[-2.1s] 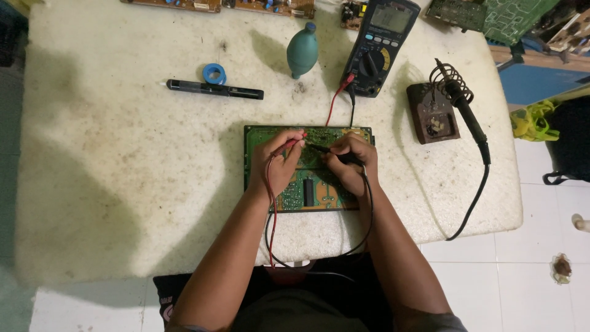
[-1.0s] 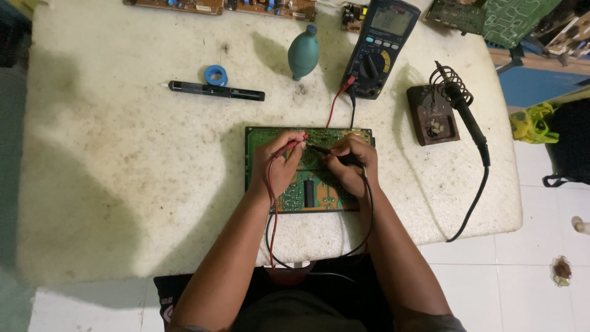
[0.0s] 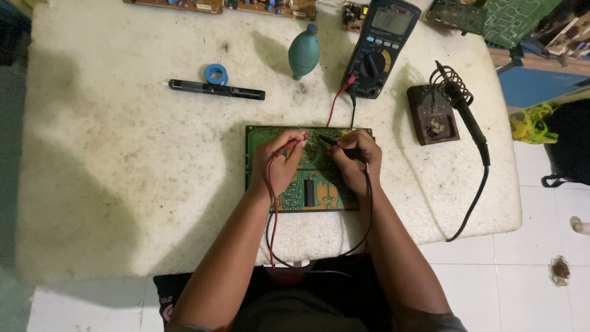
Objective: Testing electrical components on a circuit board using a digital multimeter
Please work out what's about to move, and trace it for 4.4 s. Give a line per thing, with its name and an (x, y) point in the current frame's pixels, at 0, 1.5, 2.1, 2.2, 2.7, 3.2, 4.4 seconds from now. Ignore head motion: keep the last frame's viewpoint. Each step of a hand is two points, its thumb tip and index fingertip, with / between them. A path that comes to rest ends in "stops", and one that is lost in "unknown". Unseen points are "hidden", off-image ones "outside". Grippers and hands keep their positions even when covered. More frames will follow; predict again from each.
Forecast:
red multimeter probe: (292, 143) (294, 143) (296, 142) (296, 142) (296, 142) (295, 142) (277, 141)
left hand: (301, 141)/(302, 138) (306, 141)/(306, 137) (306, 140)/(306, 137) (306, 141)/(306, 137) (305, 140)/(307, 136) (305, 141)/(306, 137) (284, 140)/(283, 137)

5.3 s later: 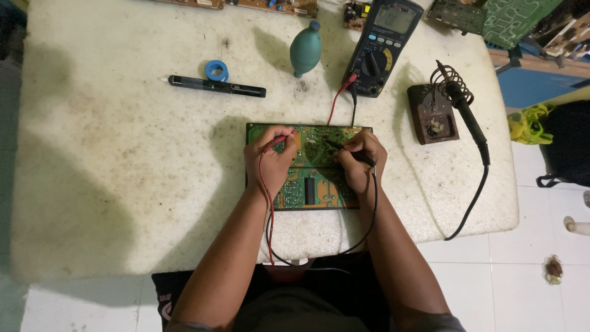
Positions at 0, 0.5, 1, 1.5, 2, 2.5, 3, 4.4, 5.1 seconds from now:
red multimeter probe: (280, 139) (281, 139) (284, 138) (284, 137) (278, 137) (278, 137) (278, 137) (267, 135) (270, 136)
black multimeter probe: (348, 148) (353, 142) (332, 148) stops
left hand: (291, 137)/(290, 135) (291, 137)/(291, 134) (291, 138)/(290, 135) (291, 136)/(292, 134) (287, 134)/(286, 133) (287, 133)/(287, 130) (287, 133)/(288, 130) (276, 134)/(275, 130) (282, 135)/(280, 133)
right hand: (341, 150)/(350, 154) (346, 145)/(353, 147) (329, 148)/(336, 151) (325, 148)/(331, 151) stops

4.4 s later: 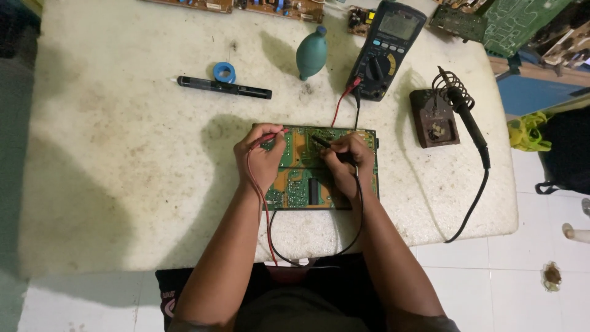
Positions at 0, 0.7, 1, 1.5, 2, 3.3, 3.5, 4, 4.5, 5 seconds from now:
red multimeter probe: (272, 136) (275, 137) (276, 137) (279, 140) (281, 140) (286, 140) stops
left hand: (280, 135)/(279, 131) (286, 136)/(285, 134) (287, 136)/(286, 135) (289, 138)/(288, 135) (290, 137)/(289, 135) stops

